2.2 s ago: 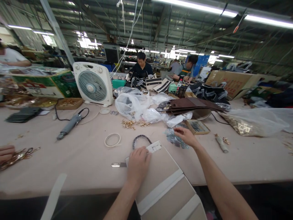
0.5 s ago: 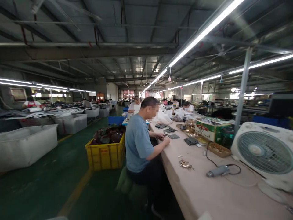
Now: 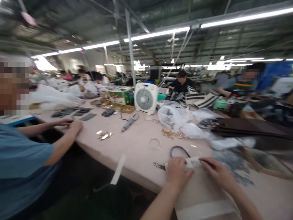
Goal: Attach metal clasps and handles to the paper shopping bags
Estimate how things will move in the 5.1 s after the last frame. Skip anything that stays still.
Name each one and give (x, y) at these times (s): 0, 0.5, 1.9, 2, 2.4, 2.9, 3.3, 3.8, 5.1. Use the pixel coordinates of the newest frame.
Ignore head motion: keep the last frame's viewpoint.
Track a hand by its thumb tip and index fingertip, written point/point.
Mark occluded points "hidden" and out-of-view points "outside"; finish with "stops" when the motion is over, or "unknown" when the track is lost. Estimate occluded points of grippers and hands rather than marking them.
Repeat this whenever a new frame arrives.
beige bag panel with dark handle: (201, 199) (204, 217) (209, 206) (206, 203) (207, 208) (207, 210) (207, 211) (207, 205) (201, 194)
small silver metal plate: hidden hidden (230, 162) (227, 164) (235, 163) (227, 161) (200, 157) (206, 153) hidden
left hand: (195, 173)/(189, 165) (191, 168)/(188, 163) (192, 167)/(191, 162) (192, 168)/(191, 162) (192, 170)/(190, 163) (192, 170)/(190, 164) (192, 171)/(189, 164) (191, 171)/(190, 164) (189, 169)/(190, 163)

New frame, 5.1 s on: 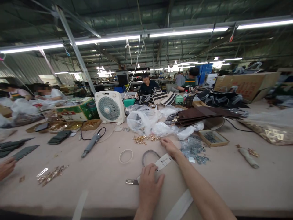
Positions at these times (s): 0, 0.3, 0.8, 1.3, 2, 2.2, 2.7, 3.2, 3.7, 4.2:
beige bag panel with dark handle: (173, 199) (177, 206) (179, 215) (182, 219) outside stops
small silver metal plate: hidden (175, 139) (162, 164) (189, 177) (190, 168) (171, 168) (165, 175) stops
left hand: (161, 176)/(160, 169) (161, 176)/(159, 169) (162, 181)/(158, 170) (156, 190)/(151, 175) (173, 185)/(165, 171) stops

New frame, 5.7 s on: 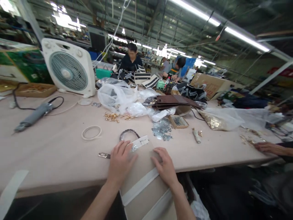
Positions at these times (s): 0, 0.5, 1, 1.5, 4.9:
beige bag panel with dark handle: (144, 185) (149, 175) (147, 178) (148, 179) (139, 166)
left hand: (134, 153)/(133, 144) (126, 159)/(124, 151) (124, 159)/(121, 149) (150, 145)/(144, 141) (107, 153)/(108, 149)
right hand: (155, 156)/(154, 150) (174, 130)/(172, 129) (161, 133)/(163, 134) (162, 128)/(162, 128) (160, 133)/(162, 130)

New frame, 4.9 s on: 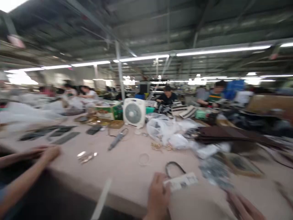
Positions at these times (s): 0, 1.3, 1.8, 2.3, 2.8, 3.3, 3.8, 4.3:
beige bag panel with dark handle: (195, 205) outside outside outside outside outside outside outside
tape-wrapped hand tool: outside outside outside outside outside outside outside (245, 174)
small silver metal plate: hidden (220, 173) (182, 175) (172, 183) (169, 189) (172, 186) stops
left hand: (163, 177)/(163, 175) (169, 193)/(166, 183) (174, 192)/(171, 185) (172, 190)/(170, 186) (175, 194)/(168, 183) (173, 195)/(168, 181) (204, 194)/(200, 180) (207, 195)/(201, 183)
right hand: (215, 172)/(216, 168) (219, 170)/(220, 171) (182, 174)/(182, 173) (173, 179)/(172, 180) (170, 183)/(170, 185) (194, 178)/(192, 171) unknown

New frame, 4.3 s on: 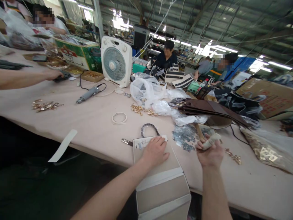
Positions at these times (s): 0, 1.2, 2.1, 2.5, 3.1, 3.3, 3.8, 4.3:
beige bag panel with dark handle: (160, 181) (156, 179) (156, 180) (157, 180) (157, 181) (157, 179) (153, 179) (152, 177)
tape-wrapped hand tool: (210, 142) (172, 140) (167, 132) (172, 135) (176, 139) (195, 143) (159, 140) (153, 139)
left hand: (169, 154)/(168, 145) (168, 154)/(166, 145) (166, 152)/(164, 146) (167, 153)/(163, 144) (165, 153)/(162, 142) (155, 149)/(156, 138) (151, 145)/(152, 142) (150, 144)/(150, 143)
right hand: (215, 140)/(206, 139) (180, 132)/(176, 138) (166, 121)/(167, 128) (176, 126)/(175, 134) (182, 128)/(182, 136) (210, 134)/(202, 139) (170, 130)/(166, 138) (163, 131)/(160, 138)

